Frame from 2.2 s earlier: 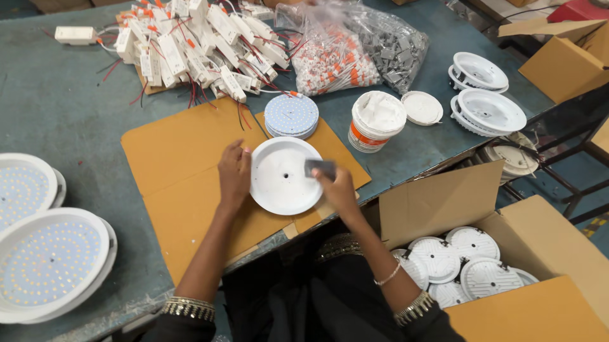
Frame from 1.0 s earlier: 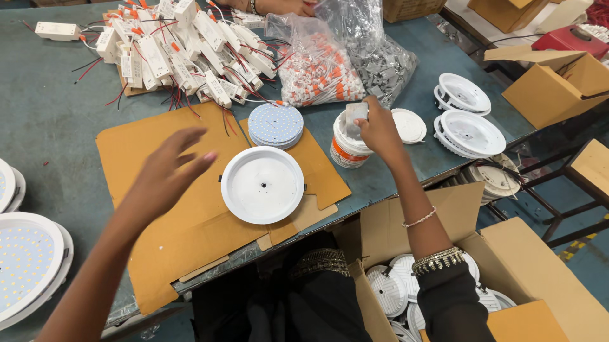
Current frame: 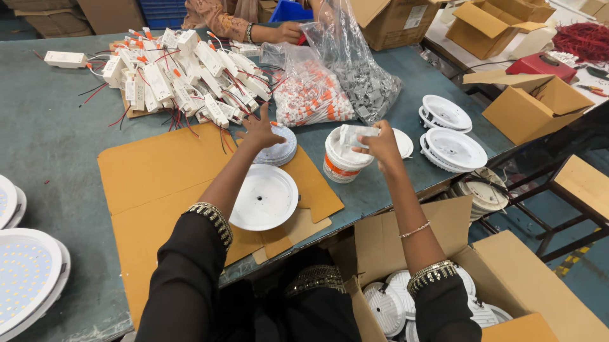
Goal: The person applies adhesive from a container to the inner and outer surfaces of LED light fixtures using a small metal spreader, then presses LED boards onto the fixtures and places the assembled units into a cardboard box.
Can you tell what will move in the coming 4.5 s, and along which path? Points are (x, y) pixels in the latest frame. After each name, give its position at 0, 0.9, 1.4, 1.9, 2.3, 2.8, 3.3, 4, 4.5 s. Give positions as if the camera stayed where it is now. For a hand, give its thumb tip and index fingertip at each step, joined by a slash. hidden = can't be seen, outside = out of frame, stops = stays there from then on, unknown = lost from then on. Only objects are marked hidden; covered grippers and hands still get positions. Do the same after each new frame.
small metal spreader: (360, 137) (298, 127) (156, 165) (152, 174) (154, 159) (165, 163) (165, 184) (178, 176) (197, 152)
round LED board: (274, 141) (232, 134) (194, 159) (192, 168) (196, 169) (196, 171) (195, 171) (192, 169) (199, 167)
left hand: (297, 142)/(268, 92) (204, 112)/(237, 116) (139, 159)/(184, 143) (137, 166)/(179, 155) (152, 160)/(181, 155) (152, 159)/(179, 158) (148, 159)/(177, 156) (142, 159)/(175, 154) (159, 162)/(188, 158)
right hand: (354, 131)/(366, 119) (305, 130)/(300, 118) (170, 173)/(163, 154) (171, 195)/(157, 182) (175, 164)/(162, 154) (180, 168)/(165, 160) (178, 188)/(163, 178) (195, 179)/(180, 168) (192, 155)/(198, 155)

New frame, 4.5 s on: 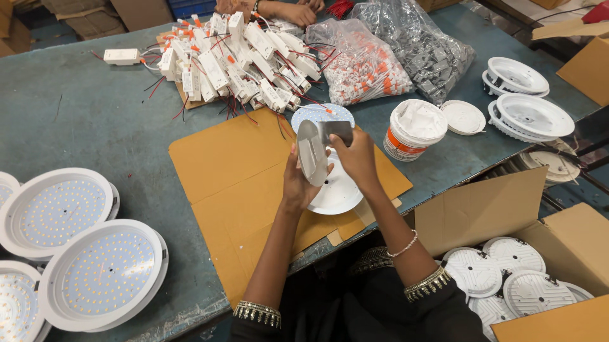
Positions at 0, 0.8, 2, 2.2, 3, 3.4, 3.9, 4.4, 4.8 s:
small metal spreader: (335, 132) (327, 146) (313, 170) (319, 165) (310, 149) (303, 168) (300, 154) (386, 156) (403, 164)
round LED board: (311, 152) (312, 154) (296, 148) (295, 148) (292, 149) (287, 148) (287, 148) (339, 166) (347, 188)
left hand: (291, 148)/(317, 140) (303, 149)/(309, 127) (293, 158)/(284, 124) (285, 159)/(282, 125) (272, 153)/(293, 131) (260, 152)/(286, 129) (257, 151)/(287, 129) (346, 189)/(344, 153) (347, 189)/(341, 154)
right hand: (332, 135)/(334, 135) (322, 152)/(323, 147) (309, 175)/(317, 179) (316, 170)/(320, 171) (309, 155)/(309, 147) (311, 175)/(304, 164) (310, 176)/(302, 152) (386, 156)/(385, 155) (404, 161)/(400, 159)

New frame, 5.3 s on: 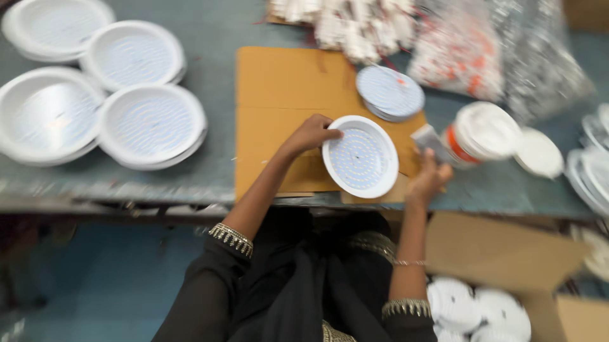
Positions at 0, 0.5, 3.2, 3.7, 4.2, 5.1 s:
small metal spreader: (430, 143) (412, 156) hidden (369, 133) (296, 142) (306, 155)
round white light housing: (360, 157) (55, 83) (17, 81) (17, 81) hidden hidden
round LED board: (358, 158) (61, 86) (19, 82) (19, 82) hidden hidden
left hand: (344, 134)/(342, 136) (3, 118)/(14, 116) unknown
right hand: (435, 140)/(445, 142) (414, 152)/(422, 144) unknown

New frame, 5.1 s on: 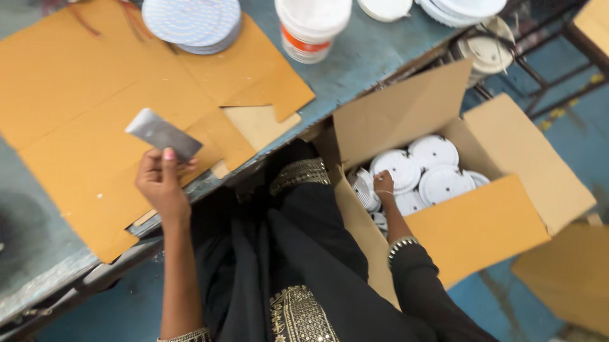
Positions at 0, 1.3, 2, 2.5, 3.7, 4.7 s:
small metal spreader: (164, 135) (105, 131) (257, 43) outside outside (203, 68)
round white light housing: (365, 190) (209, 126) (197, 129) (187, 130) (191, 131) (178, 109)
left hand: (168, 152)/(172, 154) (104, 149)/(121, 148) (126, 57)/(132, 84) (156, 79)/(133, 107) (158, 82)/(137, 109) (131, 61)/(127, 95)
right hand: (372, 164)/(373, 165) (243, 157)/(224, 144) (256, 41)/(258, 40) outside outside (212, 72)/(207, 54)

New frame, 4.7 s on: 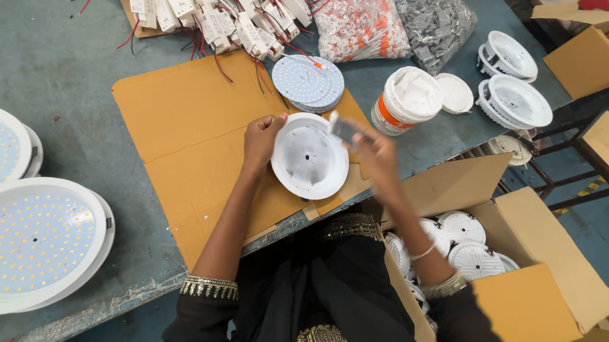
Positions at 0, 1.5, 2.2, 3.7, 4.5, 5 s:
small metal spreader: (344, 130) (320, 134) (314, 182) (332, 157) (324, 187) (320, 148)
left hand: (285, 114)/(273, 139) (300, 120)/(290, 138) (295, 121)/(285, 139) stops
right hand: (354, 135)/(348, 121) (315, 138)/(318, 136) (331, 187)/(308, 183) (332, 160)/(324, 147) (325, 185)/(315, 175) (324, 157)/(322, 144)

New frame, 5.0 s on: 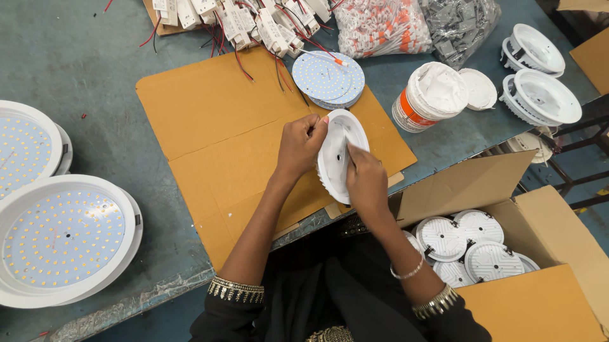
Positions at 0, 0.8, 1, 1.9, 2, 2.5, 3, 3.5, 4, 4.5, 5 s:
small metal spreader: (347, 148) (350, 153) (367, 139) (383, 166) (379, 155) (369, 176) (360, 194) (346, 183) (354, 190) (342, 185) (487, 89)
left hand: (326, 119)/(313, 139) (332, 122)/(319, 143) (332, 122)/(319, 143) (332, 126)/(317, 146) (332, 127)/(316, 146) (331, 126)/(315, 146) (331, 125)/(315, 144) (331, 124)/(314, 144) (335, 127)/(317, 146) (327, 122)/(312, 142) (322, 116)/(310, 122)
right hand: (351, 158)/(350, 144) (345, 158)/(350, 153) (362, 137)/(366, 140) (381, 170)/(373, 158) (376, 159)/(373, 147) (364, 178)/(358, 167) (358, 190)/(349, 175) (357, 191)/(345, 175) (350, 194)/(351, 175) (360, 195)/(339, 177) (477, 92)/(483, 78)

